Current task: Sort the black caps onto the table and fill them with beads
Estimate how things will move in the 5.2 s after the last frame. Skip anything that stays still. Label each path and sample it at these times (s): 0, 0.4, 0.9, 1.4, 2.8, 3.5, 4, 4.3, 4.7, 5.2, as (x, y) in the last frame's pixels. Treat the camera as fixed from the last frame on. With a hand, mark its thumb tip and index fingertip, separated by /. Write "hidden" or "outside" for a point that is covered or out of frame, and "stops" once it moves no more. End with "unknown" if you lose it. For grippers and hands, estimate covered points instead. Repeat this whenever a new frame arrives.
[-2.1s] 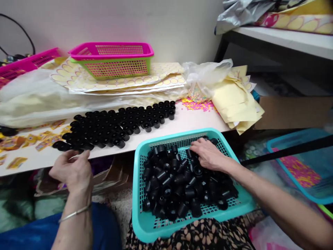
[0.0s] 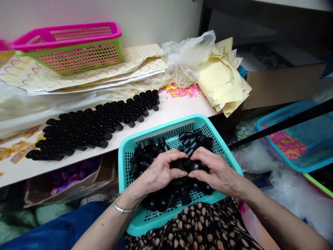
black plastic cap: (181, 165) (181, 167) (181, 168) (163, 157) (122, 130) stops
black plastic cap: hidden hidden hidden hidden hidden (203, 150) (209, 154) (218, 160) (219, 163) (224, 150)
left hand: (188, 175)/(192, 162) (190, 179)/(192, 169) (190, 180)/(192, 168) (175, 164)/(170, 152) (160, 155)/(162, 156) (170, 149)/(172, 151) unknown
right hand: (194, 173)/(191, 165) (191, 173)/(189, 170) (191, 175)/(191, 173) (174, 176)/(166, 163) (178, 156)/(176, 156) (208, 155)/(201, 145) (208, 160)/(202, 152) (216, 166)/(211, 157) (216, 169)/(212, 161) (215, 156)/(214, 143)

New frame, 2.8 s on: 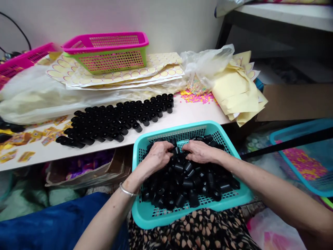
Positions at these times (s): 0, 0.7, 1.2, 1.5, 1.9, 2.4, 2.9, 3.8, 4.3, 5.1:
black plastic cap: hidden (217, 154) (220, 159) (228, 167) (229, 170) (232, 157) (219, 158) (209, 163) (209, 158) (129, 134)
left hand: (172, 154)/(174, 155) (183, 150)/(184, 151) unknown
right hand: (189, 158)/(187, 157) (222, 159)/(214, 149) (220, 164)/(215, 156) (227, 171)/(223, 162) (228, 175)/(224, 166) (227, 161)/(228, 149) (221, 164)/(215, 154) (217, 170)/(207, 157) (211, 167)/(212, 149) (201, 150)/(199, 148)

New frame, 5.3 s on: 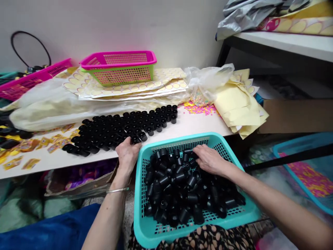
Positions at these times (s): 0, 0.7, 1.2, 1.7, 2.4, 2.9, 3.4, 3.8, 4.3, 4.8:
black plastic cap: hidden (214, 156) (243, 179) (256, 175) (265, 182) (266, 182) (265, 182) (271, 185) (265, 186) (247, 181)
left hand: (140, 143)/(137, 144) (180, 158)/(183, 161) (209, 182)/(212, 174) (208, 159)/(212, 161) (216, 180)/(211, 177) (198, 151)/(202, 154) unknown
right hand: (200, 159)/(195, 157) (214, 162)/(207, 152) (240, 183)/(237, 172) (263, 176)/(255, 167) (269, 183)/(263, 173) (269, 184)/(265, 174) (267, 186)/(266, 176) (274, 188)/(273, 176) (263, 190)/(265, 178) (246, 188)/(249, 177)

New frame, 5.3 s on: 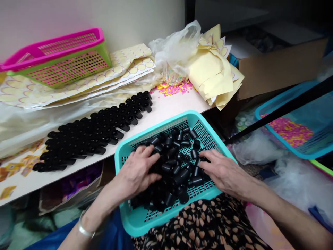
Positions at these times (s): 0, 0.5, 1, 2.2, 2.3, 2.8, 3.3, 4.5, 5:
black plastic cap: hidden hidden hidden (174, 154) (168, 155) (175, 160) (177, 159) (149, 119) (146, 118)
left hand: (159, 172)/(161, 157) (163, 175)/(163, 148) (158, 162)/(164, 156) (179, 162)/(181, 151) (178, 163)/(178, 150) (184, 172)/(186, 161) (185, 171)/(186, 161) (132, 157)/(132, 155) (157, 172)/(164, 163)
right hand: (209, 168)/(201, 171) (190, 171)/(184, 172) (193, 150)/(184, 150) (181, 162)/(171, 146) (181, 159)/(176, 141) (183, 158)/(178, 149) (184, 155)/(176, 146) (150, 122)/(146, 120) (164, 159)/(166, 152)

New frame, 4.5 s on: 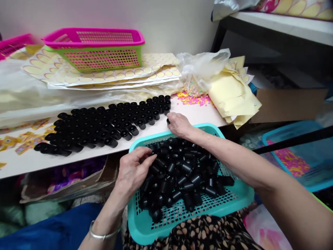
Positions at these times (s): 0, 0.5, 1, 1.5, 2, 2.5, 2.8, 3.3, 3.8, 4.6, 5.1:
left hand: (155, 155)/(154, 154) (173, 175)/(180, 169) unknown
right hand: (171, 125)/(167, 122) (183, 163)/(184, 157) (209, 172)/(214, 174) (200, 169)/(196, 167) (206, 147)/(203, 142) (200, 163)/(196, 163) (190, 199)/(187, 198) (208, 161)/(201, 161) (212, 202)/(198, 195) (162, 209)/(159, 196) (207, 188)/(201, 183)

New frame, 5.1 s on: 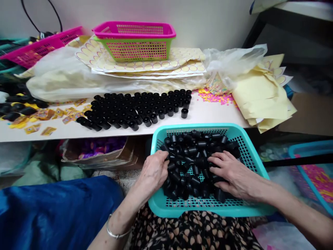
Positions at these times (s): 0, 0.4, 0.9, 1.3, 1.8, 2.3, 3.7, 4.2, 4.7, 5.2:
black plastic cap: hidden hidden hidden hidden hidden (204, 151) (193, 156) (186, 150) (177, 138) (189, 108)
left hand: (167, 161)/(169, 166) (181, 155)/(183, 154) (170, 149)/(172, 147) (162, 151)/(164, 150) (153, 148)/(155, 147) (165, 155)/(167, 154) (191, 163)/(194, 155) (192, 159)/(191, 148) (186, 145)/(183, 133) (161, 143)/(164, 141)
right hand: (218, 183)/(212, 177) (211, 169)/(206, 168) (197, 171)/(187, 167) (206, 173)/(204, 178) (196, 190)/(190, 189) (208, 155)/(206, 158) (197, 159)/(193, 155) (189, 158)/(185, 149) (182, 139)/(177, 133) (192, 110)/(191, 107)

